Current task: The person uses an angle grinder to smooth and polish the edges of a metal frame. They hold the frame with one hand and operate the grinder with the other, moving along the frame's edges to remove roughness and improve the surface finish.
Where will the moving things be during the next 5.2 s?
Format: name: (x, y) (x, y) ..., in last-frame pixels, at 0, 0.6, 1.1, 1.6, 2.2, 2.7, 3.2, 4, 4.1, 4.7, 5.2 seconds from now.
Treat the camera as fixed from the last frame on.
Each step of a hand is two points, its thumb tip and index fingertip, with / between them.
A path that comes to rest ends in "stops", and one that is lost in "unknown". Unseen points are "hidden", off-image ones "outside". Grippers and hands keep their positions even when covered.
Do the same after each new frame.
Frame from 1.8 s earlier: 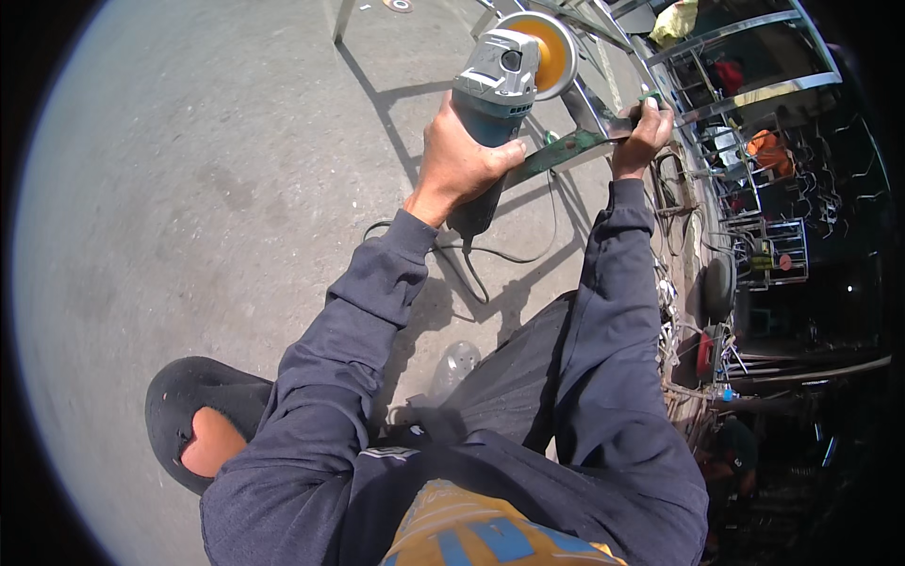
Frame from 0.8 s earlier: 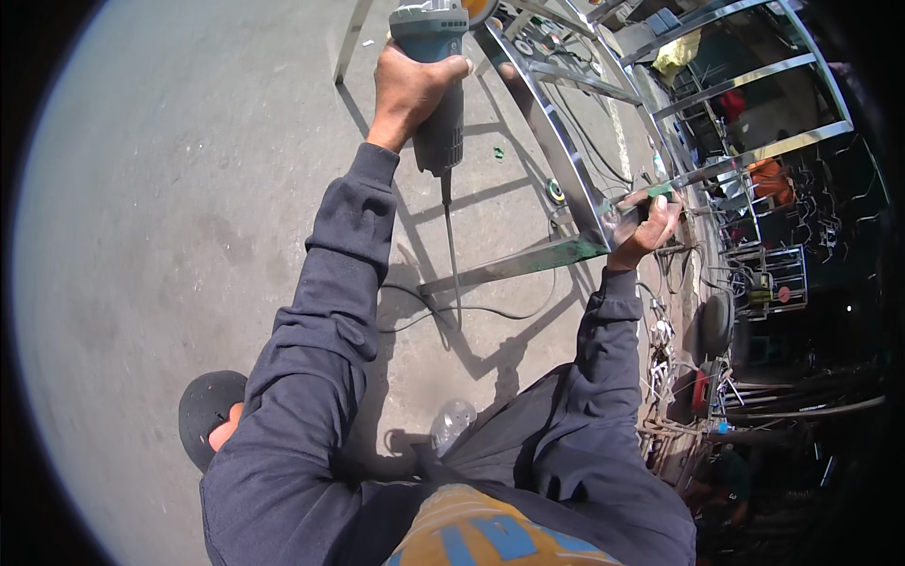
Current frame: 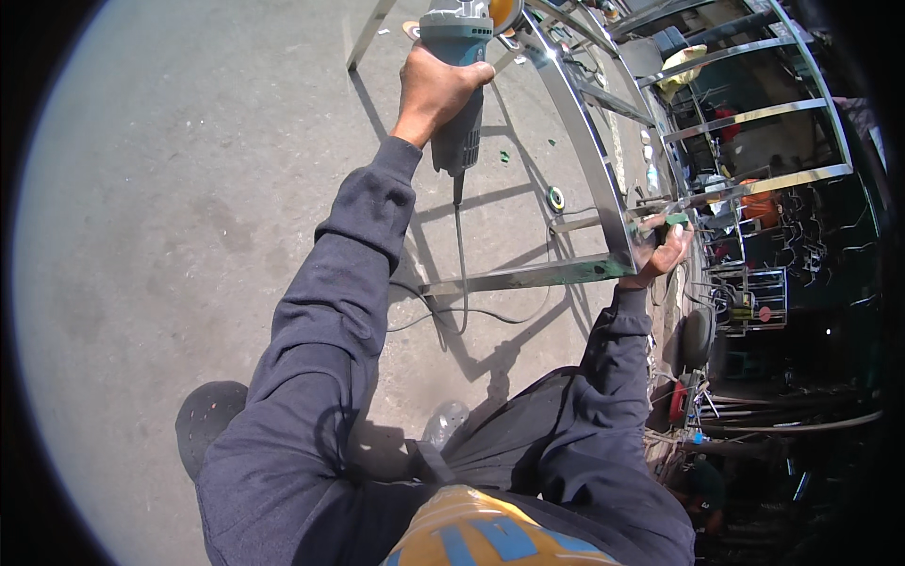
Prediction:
teal and grey angle grinder: (457, 54) (462, 54) (462, 48) (482, 75) (449, 51) (474, 79) (475, 92) (467, 50) (465, 39) (466, 37) (469, 63)
left hand: (493, 74)/(470, 61) (497, 74)/(470, 53) (490, 65)/(471, 50) (506, 94)/(470, 58) (482, 65)/(455, 46) (499, 100)/(466, 63) (500, 116)/(464, 75) (495, 74)/(459, 45) (496, 67)/(460, 39) (500, 70)/(461, 42) (496, 73)/(464, 45)
right hand: (677, 227)/(670, 215) (674, 231)/(671, 218) (664, 227)/(676, 222) (660, 231)/(676, 223) (654, 229)/(678, 221) (666, 231)/(667, 224) (668, 230)/(676, 222) (668, 232)/(674, 225) (649, 229)/(676, 225) (670, 232)/(684, 227) (660, 230)/(677, 224)

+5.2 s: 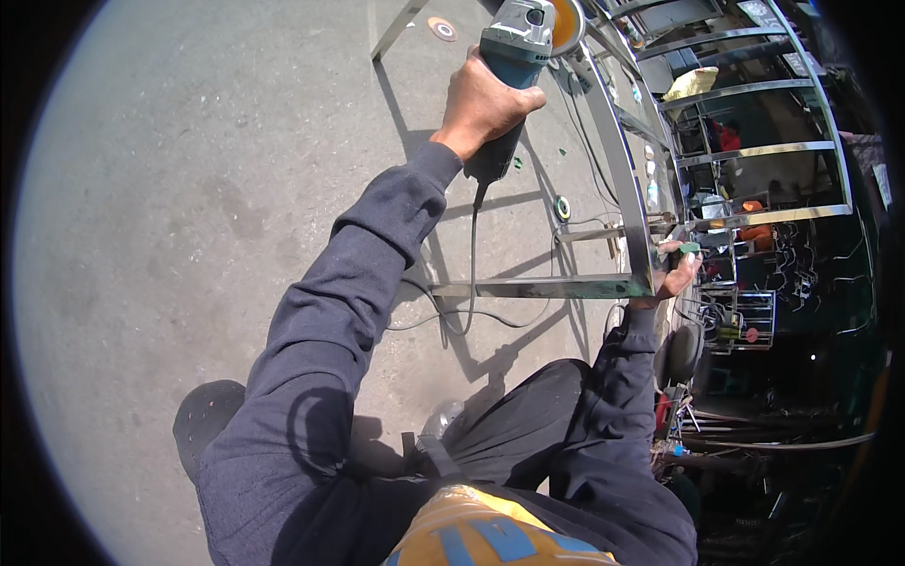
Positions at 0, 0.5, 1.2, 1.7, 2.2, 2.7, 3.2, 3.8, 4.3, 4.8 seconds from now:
teal and grey angle grinder: (509, 72) (503, 36) (526, 117) (496, 29) (498, 60) (480, 28) (501, 5) (510, 3) (490, 33) (476, 11)
green polishing compound block: (689, 248) (686, 244) (682, 239) (688, 254) (679, 244) (681, 251) (689, 263) (687, 260) (685, 261) (693, 276)
left hand: (536, 87)/(505, 53) (535, 62)/(512, 47) (552, 145)/(523, 104) (527, 3)/(509, 2) (527, 80)/(507, 59) (510, 48)/(485, 38) outside (543, 19)/(520, 10) (518, 46)/(479, 24) outside
right hand: (667, 251)/(683, 247) (686, 252)/(678, 240) (685, 248)/(672, 238) (687, 260)/(675, 251) (678, 251)/(676, 237) (682, 259)/(677, 245) (688, 267)/(680, 255) (687, 265)/(681, 251) (689, 265)/(680, 253) (688, 277)/(687, 267)

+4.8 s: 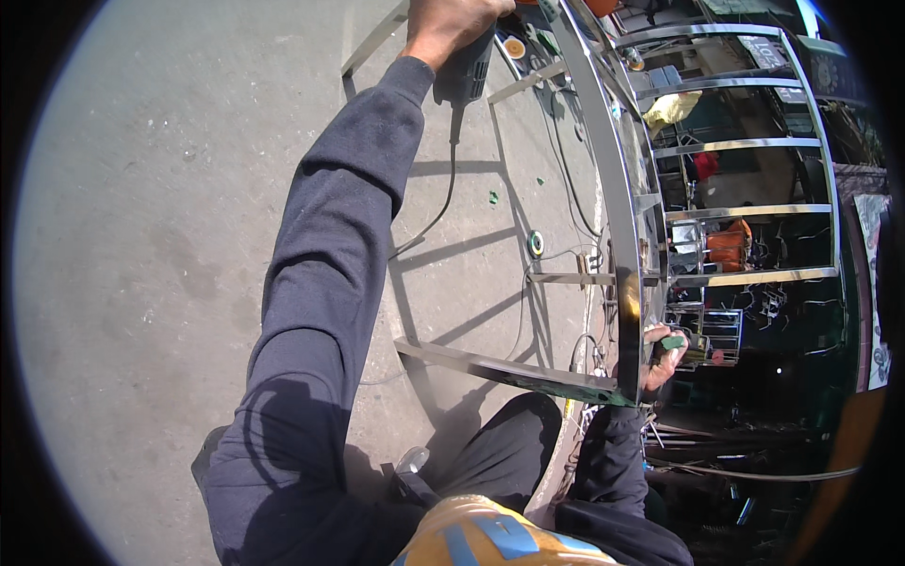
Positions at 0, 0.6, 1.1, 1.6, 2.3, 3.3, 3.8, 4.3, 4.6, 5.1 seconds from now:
teal and grey angle grinder: (471, 35) (466, 7) (472, 27) (483, 38) (456, 34) (476, 54) (471, 21) (487, 43) (492, 38) (488, 266)
green polishing compound block: (672, 342) (672, 334) (674, 337) (672, 335) (674, 338) (667, 327) (668, 331) (666, 331) (661, 325) (661, 311)
left hand: (502, 3)/(476, 3) (501, 27)/(475, 26) (509, 14)/(487, 6) (510, 65)/(487, 43) (501, 13)/outside (507, 81)/(484, 67) (500, 43)/(481, 35) (501, 65)/(479, 32) (542, 11)/outside (518, 295)/(498, 234)
right hand: (667, 345)/(666, 332) (667, 340)/(666, 325) (646, 337)/(660, 327) (664, 339)/(664, 327) (665, 339)/(667, 331) (664, 336)/(667, 316) (664, 325)/(669, 326) (663, 335)/(660, 323) (655, 326)/(662, 313) (662, 322)/(659, 303)

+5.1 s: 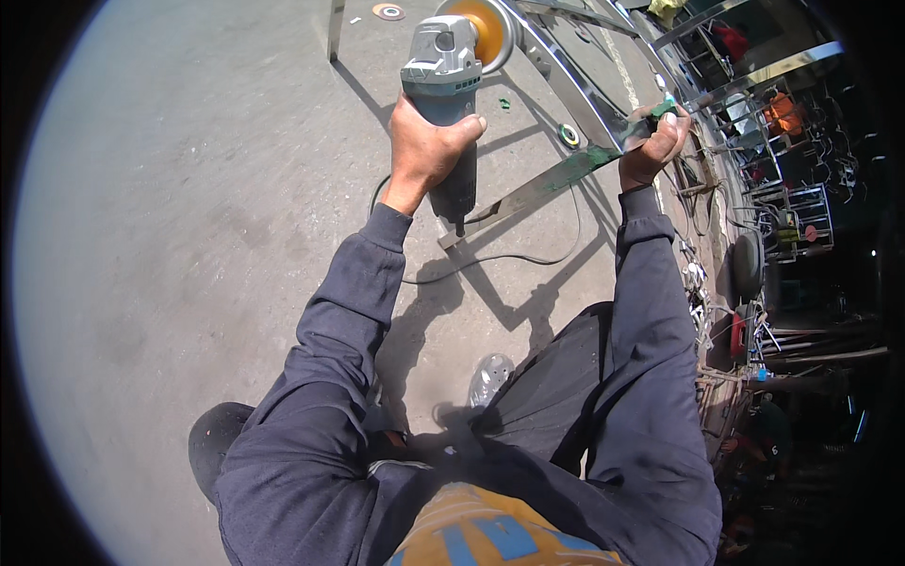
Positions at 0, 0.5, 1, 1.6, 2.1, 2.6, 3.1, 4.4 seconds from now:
teal and grey angle grinder: (443, 108) (506, 188) (511, 187) (504, 190) (487, 216) (496, 160) (497, 153) (475, 158)
left hand: (477, 119)/(444, 85) (537, 212)/(498, 149) (541, 210)/(498, 146) (529, 219)/(495, 157) (509, 236)/(477, 174) (527, 192)/(486, 131) (532, 183)/(489, 122) (499, 168)/(465, 122)

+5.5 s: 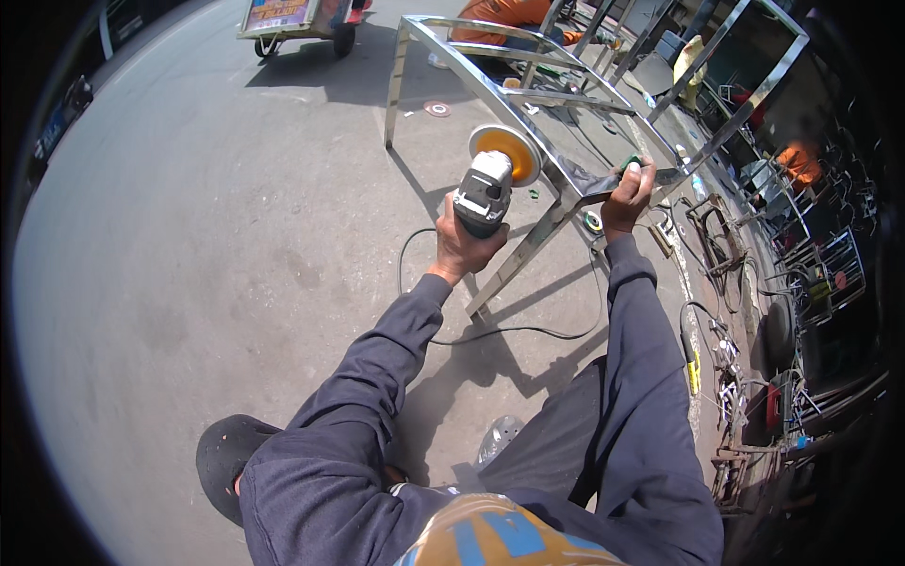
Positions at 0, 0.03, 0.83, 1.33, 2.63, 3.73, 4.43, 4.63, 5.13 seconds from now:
teal and grey angle grinder: (479, 212) (480, 210) (485, 225) (494, 248) (491, 306) (504, 278) (512, 268) (510, 269) (496, 293)
left hand: (506, 228)/(477, 191) (506, 228)/(476, 191) (505, 237)/(472, 202) (516, 274)/(491, 218) (512, 322)/(488, 277) (518, 303)/(496, 251) (528, 292)/(505, 237) (528, 293)/(504, 239) (516, 313)/(493, 264)

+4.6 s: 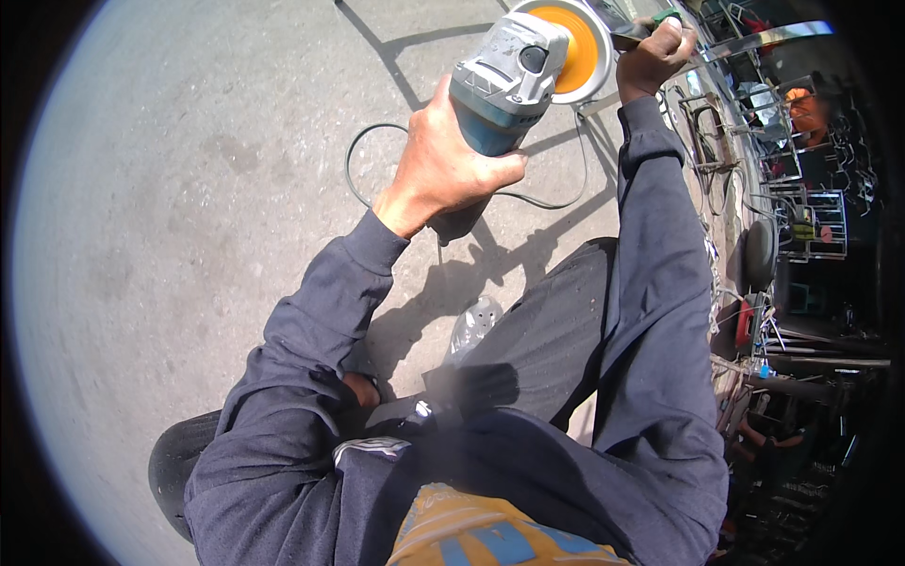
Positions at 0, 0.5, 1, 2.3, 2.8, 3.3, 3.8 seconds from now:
teal and grey angle grinder: (493, 122) (472, 153) (452, 181) (434, 188) (457, 182) (394, 91) (371, 92)
green polishing compound block: (666, 17) (669, 17) (671, 17) (665, 17) (677, 12) (699, 3) (536, 91)
left hand: (517, 155)/(485, 83) (498, 180)/(468, 116) (479, 200)/(450, 149) (461, 194)/(437, 162) (488, 190)/(466, 169) (413, 79)/(399, 80) (372, 69)/(366, 69)
right hand: (676, 25)/(661, 23) (649, 17)/(655, 26) (654, 31)/(674, 18) (656, 28)/(670, 16) (655, 29)/(672, 16) (685, 25)/(698, 21) (561, 107)/(563, 107)

